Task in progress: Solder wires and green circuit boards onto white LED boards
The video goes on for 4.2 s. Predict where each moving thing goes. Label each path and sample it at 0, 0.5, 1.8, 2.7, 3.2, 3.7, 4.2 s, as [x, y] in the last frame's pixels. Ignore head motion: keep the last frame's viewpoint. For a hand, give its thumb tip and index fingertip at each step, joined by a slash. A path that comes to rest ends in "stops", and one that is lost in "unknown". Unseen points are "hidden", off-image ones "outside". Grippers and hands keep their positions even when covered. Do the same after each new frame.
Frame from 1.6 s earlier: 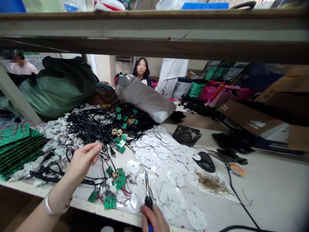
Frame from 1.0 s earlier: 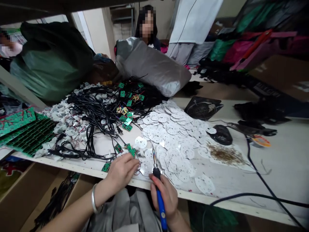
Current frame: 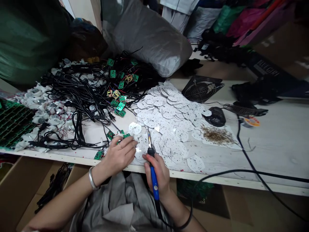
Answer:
blue soldering iron: [153, 168] [170, 185] [166, 179] [174, 181] [167, 173] [167, 170] [162, 166]
bunch of black cables with attached boards: [96, 145] [96, 144] [96, 144] [95, 144] [87, 144] [86, 146] [92, 148]
left hand: [135, 150]/[136, 150] [135, 151]/[135, 153] [134, 151]/[134, 152] [134, 151]/[133, 152] [115, 146]/[117, 144] [119, 135]/[120, 133] [127, 141]/[130, 141]
right hand: [147, 162]/[145, 155] [163, 174]/[158, 171] [154, 165]/[148, 165] [164, 167]/[159, 163] [160, 167]/[159, 161] [163, 166]/[160, 162] [159, 164]/[156, 159]

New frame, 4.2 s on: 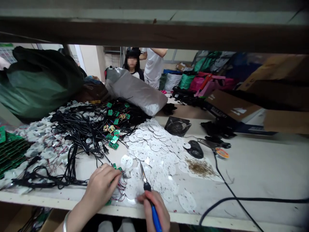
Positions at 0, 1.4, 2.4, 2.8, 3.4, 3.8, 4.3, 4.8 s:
blue soldering iron: [152, 203] hidden hidden [164, 219] [178, 217] [187, 215] [191, 210] [174, 197]
bunch of black cables with attached boards: [84, 182] [90, 178] [89, 178] [89, 178] [88, 178] [89, 177] [84, 179] [84, 179]
left hand: [119, 173]/[121, 174] [126, 185]/[127, 188] unknown

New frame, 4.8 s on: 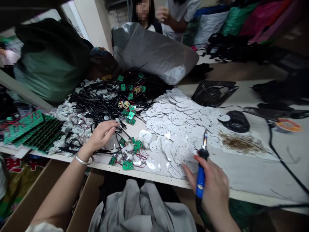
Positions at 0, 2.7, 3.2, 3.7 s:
blue soldering iron: [201, 171] hidden hidden [195, 182]
bunch of black cables with attached boards: [106, 150] [105, 150] [104, 148] [96, 135]
left hand: [114, 129]/[118, 126] [88, 155]/[98, 136] [94, 141]/[96, 143] [85, 122]/[88, 122]

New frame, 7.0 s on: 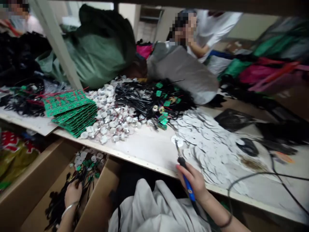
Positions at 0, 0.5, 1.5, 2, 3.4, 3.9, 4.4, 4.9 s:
blue soldering iron: [185, 174] [204, 171] [195, 168] [201, 172] [203, 173] [211, 170] [189, 160] [194, 163]
bunch of black cables with attached boards: [80, 180] [103, 164] stops
black cable with green circuit board: hidden hidden hidden [144, 108] [146, 145] [157, 149] [153, 154] [163, 144]
left hand: [79, 182]/[81, 177] [154, 151]/[157, 148] [161, 122]/[160, 118] [143, 106]/[145, 106] [143, 142]/[147, 141] [164, 160]/[174, 152] [155, 149]/[157, 152] [174, 149]/[177, 145]
right hand: [182, 169]/[179, 166] [197, 167]/[199, 161] [193, 167]/[189, 160] [201, 170]/[195, 163] [193, 169]/[196, 162] [201, 166]/[203, 161] [183, 161]/[182, 154] [188, 163]/[185, 156]

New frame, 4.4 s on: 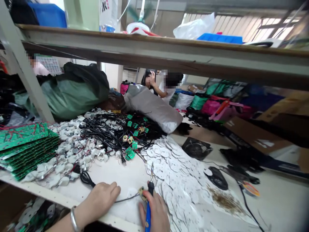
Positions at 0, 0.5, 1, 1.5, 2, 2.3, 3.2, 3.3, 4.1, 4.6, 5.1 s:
blue soldering iron: [149, 201] [150, 205] [136, 209] [142, 214] [143, 218] [145, 217] [159, 222] outside outside [160, 226] [160, 228]
black cable with green circuit board: [109, 197] [95, 184] [93, 189] [97, 183] [99, 181] [99, 177] [97, 177] stops
left hand: [112, 189]/[115, 193] [104, 189]/[113, 183] [105, 187]/[109, 186] [124, 202]/[129, 202] [128, 205]/[130, 206] [126, 188]/[127, 189] [129, 191]/[130, 195] stops
right hand: [143, 203]/[143, 193] [145, 205]/[141, 196] [135, 206]/[129, 198] [139, 209]/[133, 202] [135, 206]/[134, 202] [138, 205]/[136, 200] [152, 217]/[149, 202] [154, 220]/[151, 213] [150, 217]/[146, 214] [152, 209]/[146, 212] [152, 208]/[146, 213]

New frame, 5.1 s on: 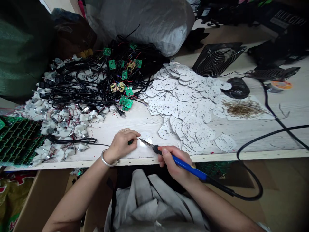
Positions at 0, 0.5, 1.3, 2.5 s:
blue soldering iron: [174, 159] [179, 159] [301, 139] [301, 121]
black cable with green circuit board: [96, 143] [95, 144] [104, 147] [105, 147]
right hand: [162, 147]/[157, 150] [168, 147]/[163, 149] [300, 121]/[278, 121] [297, 112]/[296, 107]

